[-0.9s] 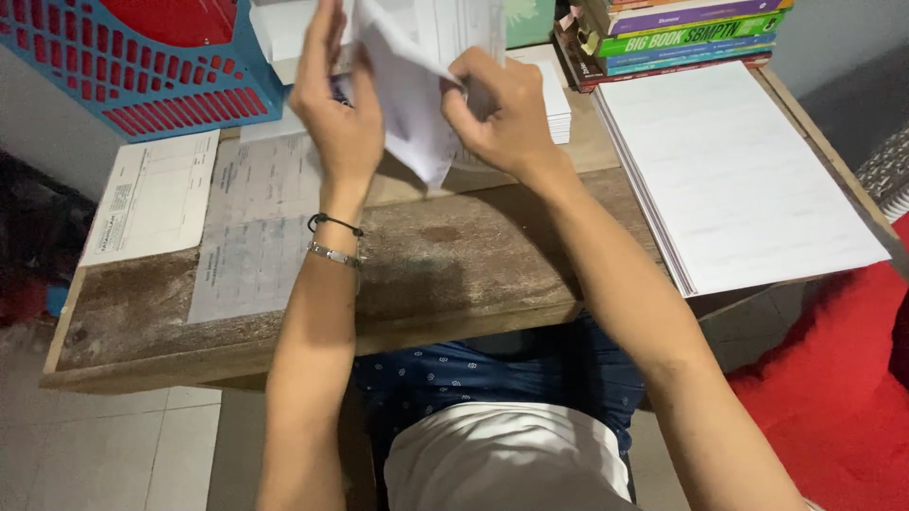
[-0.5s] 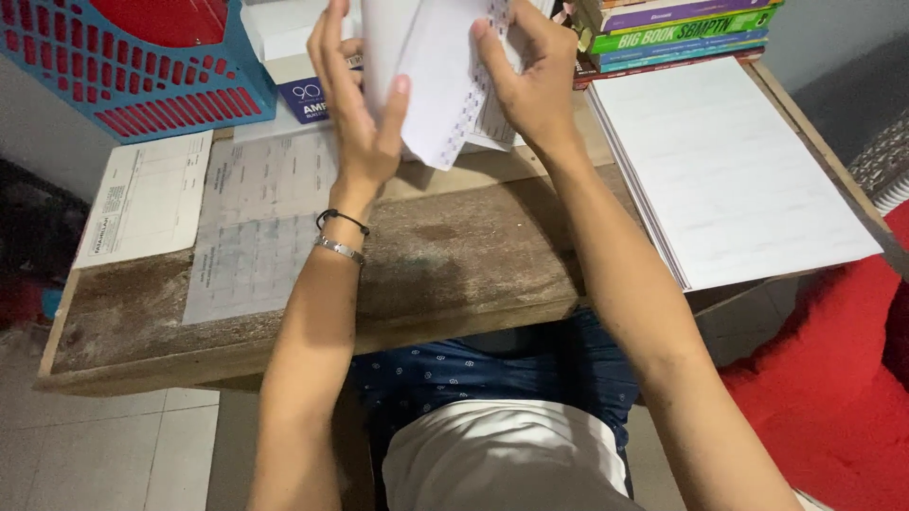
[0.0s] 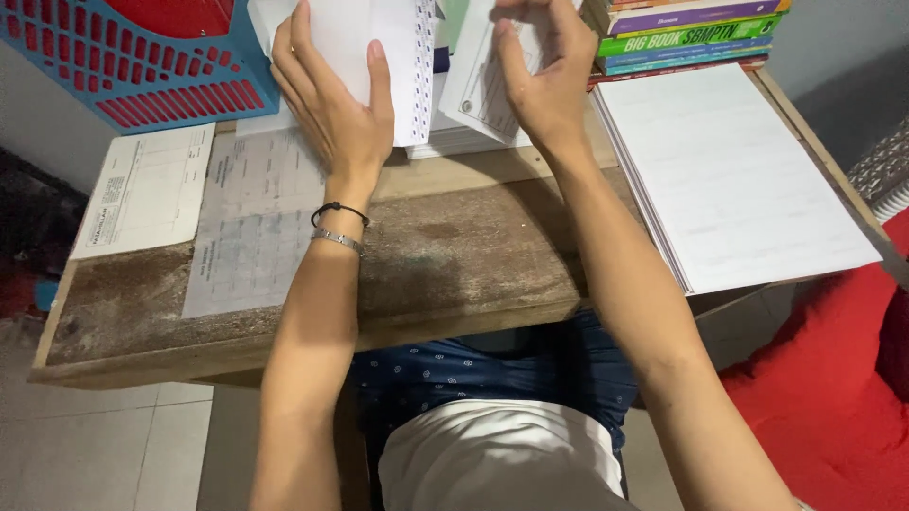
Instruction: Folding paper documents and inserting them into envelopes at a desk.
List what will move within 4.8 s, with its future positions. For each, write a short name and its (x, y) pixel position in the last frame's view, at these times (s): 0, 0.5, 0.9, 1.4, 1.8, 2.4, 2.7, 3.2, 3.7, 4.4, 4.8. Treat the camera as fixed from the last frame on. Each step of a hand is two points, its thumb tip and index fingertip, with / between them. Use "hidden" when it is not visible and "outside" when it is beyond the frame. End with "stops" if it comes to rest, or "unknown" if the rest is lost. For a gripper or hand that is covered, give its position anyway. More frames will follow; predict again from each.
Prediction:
white envelope with patterned lining: (369, 64) (360, 61) (367, 62) (398, 65) (417, 63) (434, 77) (419, 72) (419, 73) (431, 74) (424, 78) (448, 85)
folded printed paper form: (490, 68) (453, 84) (456, 82) (467, 75) (469, 76) (481, 78) (469, 77) hidden hidden hidden hidden
left hand: (372, 44)/(305, 6) (379, 41)/(306, 5) (403, 49)/(321, 2) (429, 73)/(361, 1) (452, 78)/(387, 10) (419, 59)/(376, 5) (394, 53)/(345, 8) (397, 54)/(344, 4) (420, 60)/outside (416, 62)/(354, 3) (436, 72)/(380, 9)
right hand: (504, 20)/(501, 11) (444, 63)/(446, 44) (445, 74)/(437, 33) (468, 50)/(470, 6) (453, 61)/(457, 6) (457, 52)/outside (469, 50)/(481, 9) (452, 52)/(450, 25) (454, 54)/(469, 36) (460, 44)/(464, 32) (463, 47)/(456, 55)

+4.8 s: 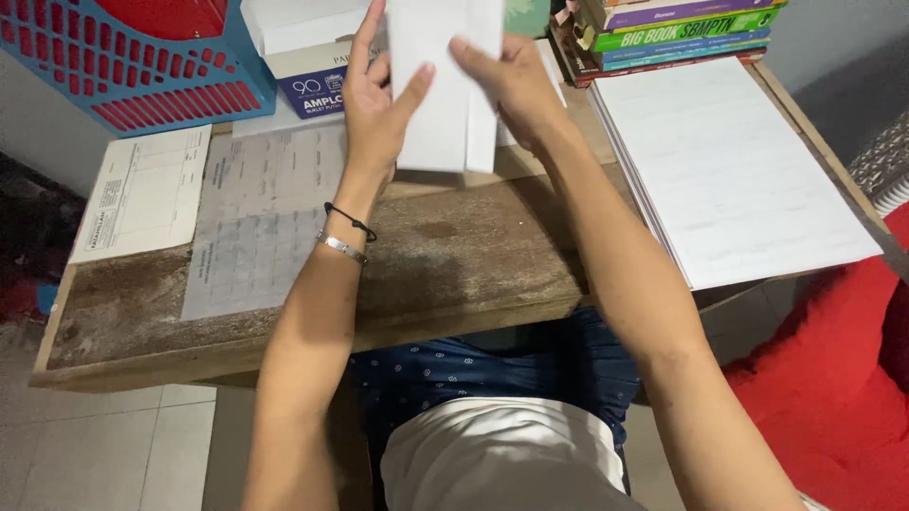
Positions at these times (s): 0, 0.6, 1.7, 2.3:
white envelope with patterned lining: (443, 82) (474, 82) (476, 90) (476, 91)
left hand: (431, 69)/(373, 6) (371, 91)/(379, 75) (420, 134)/(404, 104) (420, 127)/(392, 132)
right hand: (457, 44)/(451, 51) (506, 84)/(451, 53) (525, 125)/(541, 85) (531, 127)/(553, 70)

